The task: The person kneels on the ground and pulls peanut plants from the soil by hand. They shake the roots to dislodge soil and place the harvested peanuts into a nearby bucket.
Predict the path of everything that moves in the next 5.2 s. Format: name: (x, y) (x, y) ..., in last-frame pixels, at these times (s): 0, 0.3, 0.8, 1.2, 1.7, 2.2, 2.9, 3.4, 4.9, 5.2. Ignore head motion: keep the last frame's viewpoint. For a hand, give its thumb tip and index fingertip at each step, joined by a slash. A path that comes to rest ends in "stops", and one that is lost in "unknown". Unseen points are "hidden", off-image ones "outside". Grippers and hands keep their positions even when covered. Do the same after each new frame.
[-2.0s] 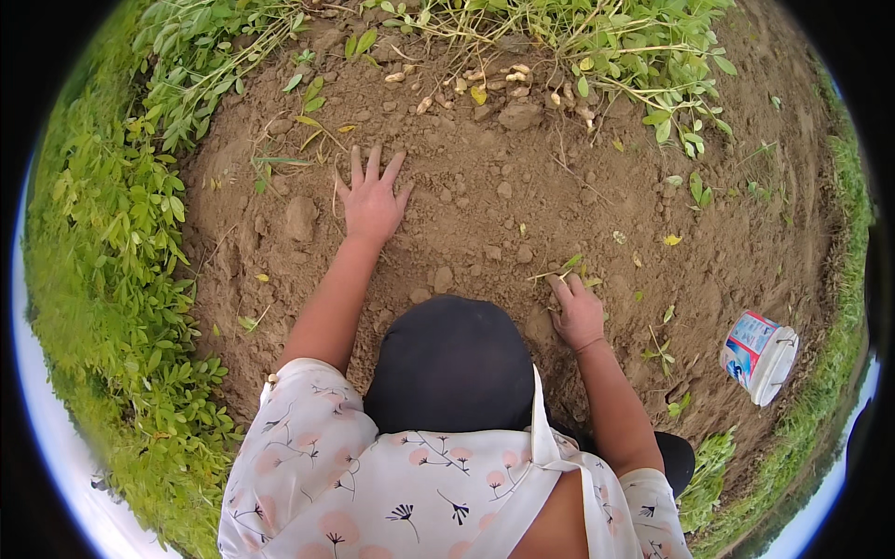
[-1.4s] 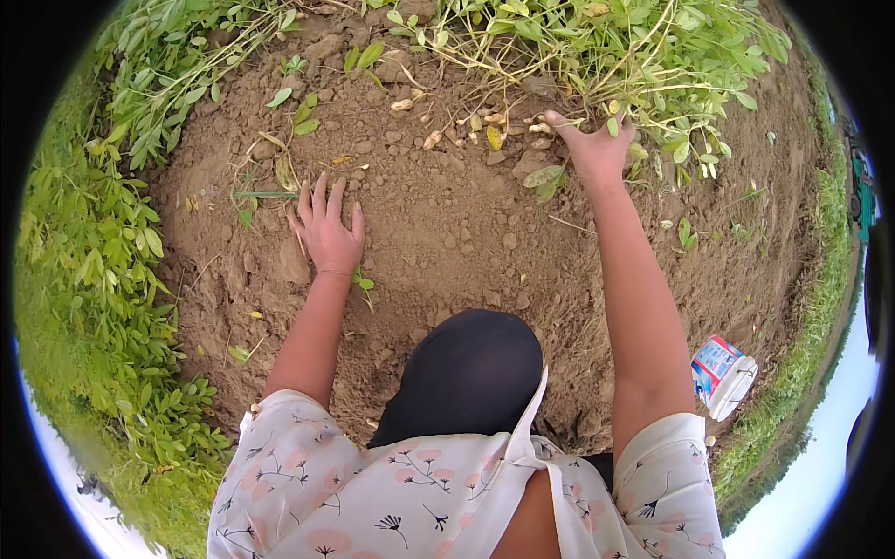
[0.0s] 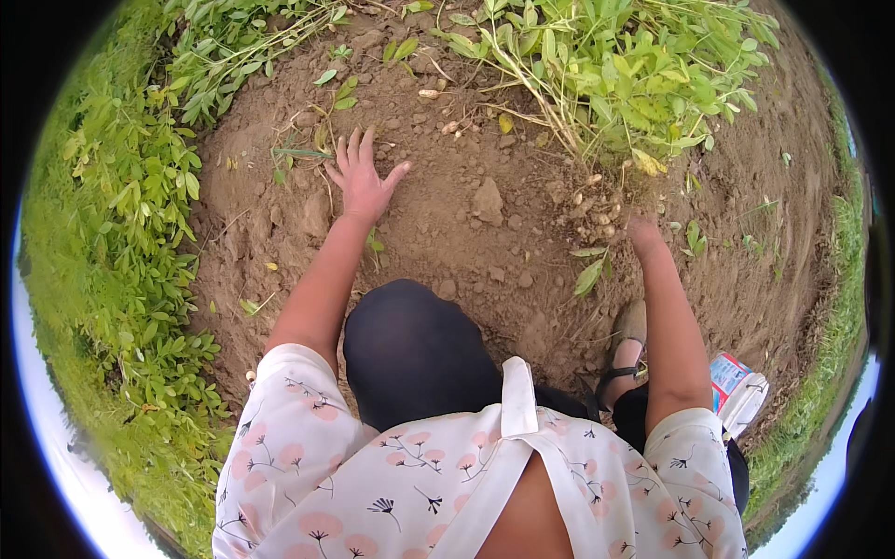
leafy peanut plant with pods: (615, 105) (597, 129) (591, 125) (558, 121) (554, 117) (556, 124) (514, 108) (576, 115) (646, 155) (650, 161)
left hand: (396, 170)/(363, 131) (473, 145)/(460, 73) (470, 130)/(464, 122) (462, 120)/(452, 107) (449, 125)/(438, 123) (459, 132)/(441, 134) (507, 153)/(489, 146) (572, 174)/(577, 185) (450, 144)/(446, 118) (529, 205)/(541, 161)
right hand: (602, 193)/(616, 182) (606, 208)/(640, 216) (598, 200)/(599, 206) (554, 196)/(560, 192) (550, 191)/(566, 182) (558, 199)/(569, 202) (516, 206)/(527, 178) (588, 201)/(589, 191) (625, 215)/(619, 234) (627, 219)/(621, 228)

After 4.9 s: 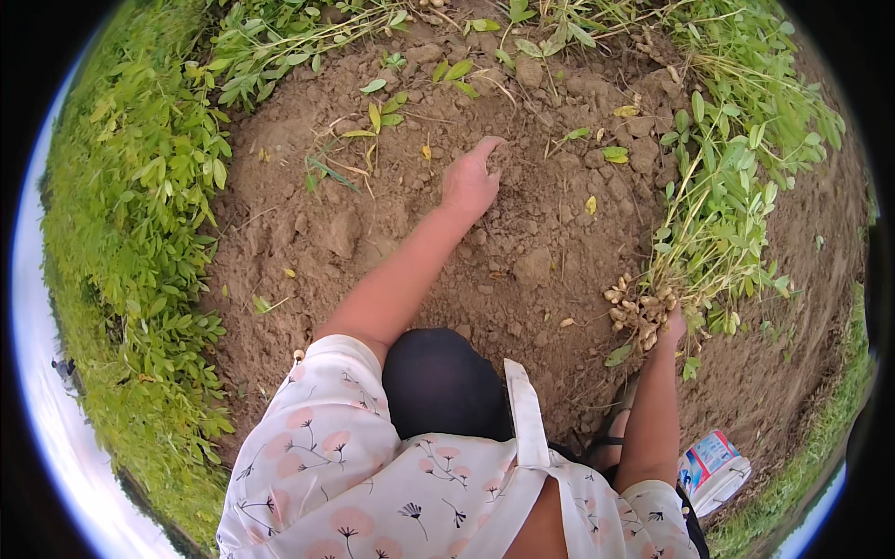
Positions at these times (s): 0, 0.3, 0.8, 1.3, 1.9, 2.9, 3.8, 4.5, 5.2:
leafy peanut plant with pods: (706, 231) (708, 237) (705, 239) (709, 240) (705, 241) (705, 230) (403, 70) (420, 150) (428, 163)
leafy peanut plant with pods: (755, 70) (755, 70) (755, 70) (755, 70) (755, 70) (755, 70) (755, 70) (755, 70) (763, 48)
left hand: (514, 182)/(515, 153) (579, 265)/(603, 222) (431, 79)/(424, 56) (552, 170)/(555, 139) (493, 184)/(493, 156) (499, 304)/(523, 284) (485, 200)/(463, 174) (432, 252)/(392, 239) (439, 263)/(404, 250)
right hand: (671, 289)/(659, 306) (671, 293)/(663, 300) (663, 310)/(667, 294) (674, 294)/(662, 299) (675, 295)/(664, 290) (682, 282)/(661, 288) (446, 257)/(455, 213) (673, 146)/(715, 130) (645, 40)/(657, 22)

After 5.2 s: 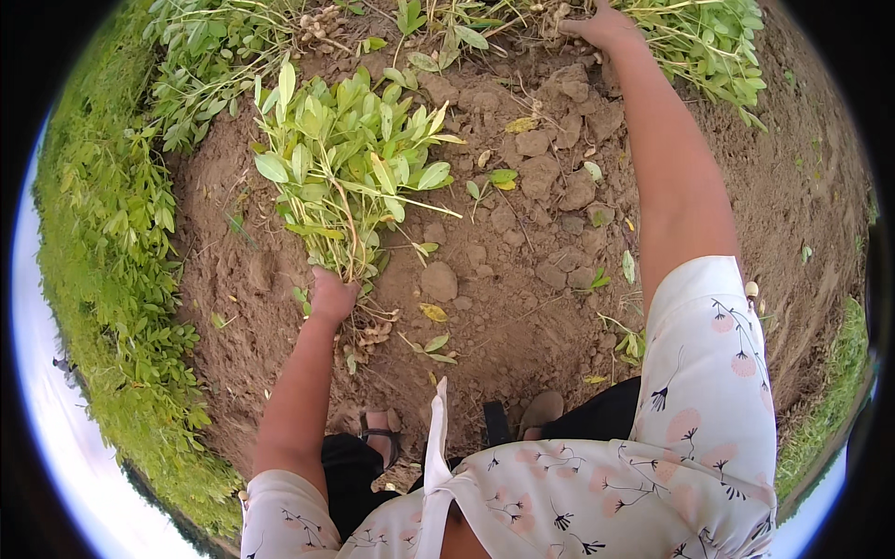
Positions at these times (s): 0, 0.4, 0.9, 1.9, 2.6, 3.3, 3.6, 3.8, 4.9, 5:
leafy peanut plant with pods: (343, 189) (350, 185) (338, 172) (381, 192) (473, 215) (469, 184) (446, 187) (448, 189) (436, 186) (427, 184)
leafy peanut plant with pods: (671, 31) (672, 37) (728, 232) (612, 283) (595, 282) (558, 268) (543, 265) (541, 266) (538, 245) (530, 240)
white plastic bucket with blue and red label: (650, 494) (650, 494) (650, 494) (650, 494) (650, 494) (650, 494) (650, 494) (650, 494) (763, 307) (761, 301)
left hand: (355, 284)/(324, 272) (357, 272)/(328, 264) (348, 262)/(317, 255) (441, 306)/(420, 286) (507, 326)/(480, 287) (467, 294)/(435, 258) (450, 290)/(439, 274) (456, 294)/(436, 270) (457, 294)/(423, 263) (443, 290)/(435, 269)
right hand: (565, 31)/(588, 6) (587, 63)/(621, 54) (715, 275)/(711, 250) (573, 309)/(578, 272) (543, 302)/(542, 276) (692, 382)/(710, 364) (683, 449)/(692, 449) (696, 458)/(699, 455) (766, 321)/(763, 323) (766, 305)/(760, 305)

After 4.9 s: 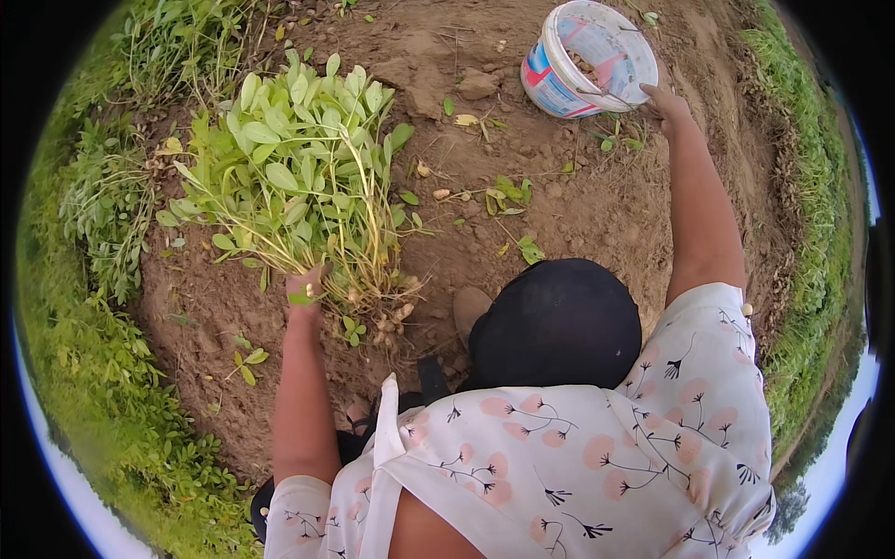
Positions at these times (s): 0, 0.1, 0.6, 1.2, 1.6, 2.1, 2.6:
leafy peanut plant with pods: (266, 203) (261, 206) (260, 207) (285, 211) (303, 203) (390, 154) (632, 102)
leafy peanut plant with pods: (336, 182) (332, 184) (335, 179) (351, 179) (352, 171) (383, 142) (615, 62)
white plastic bucket with blue and red label: (589, 61) (576, 58) (526, 64) stops
left hand: (328, 263)/(303, 262) (320, 269)/(314, 261) (324, 263)/(321, 264) (326, 264)/(329, 271) (352, 271)/(346, 258) (425, 271)/(398, 217) (362, 237)/(339, 199)
right hand: (640, 83)/(644, 89) (621, 69)/(624, 78) (412, 190)/(439, 154) (366, 212)/(358, 177) (380, 205)/(366, 197) (404, 196)/(400, 199) (627, 106)/(606, 96)

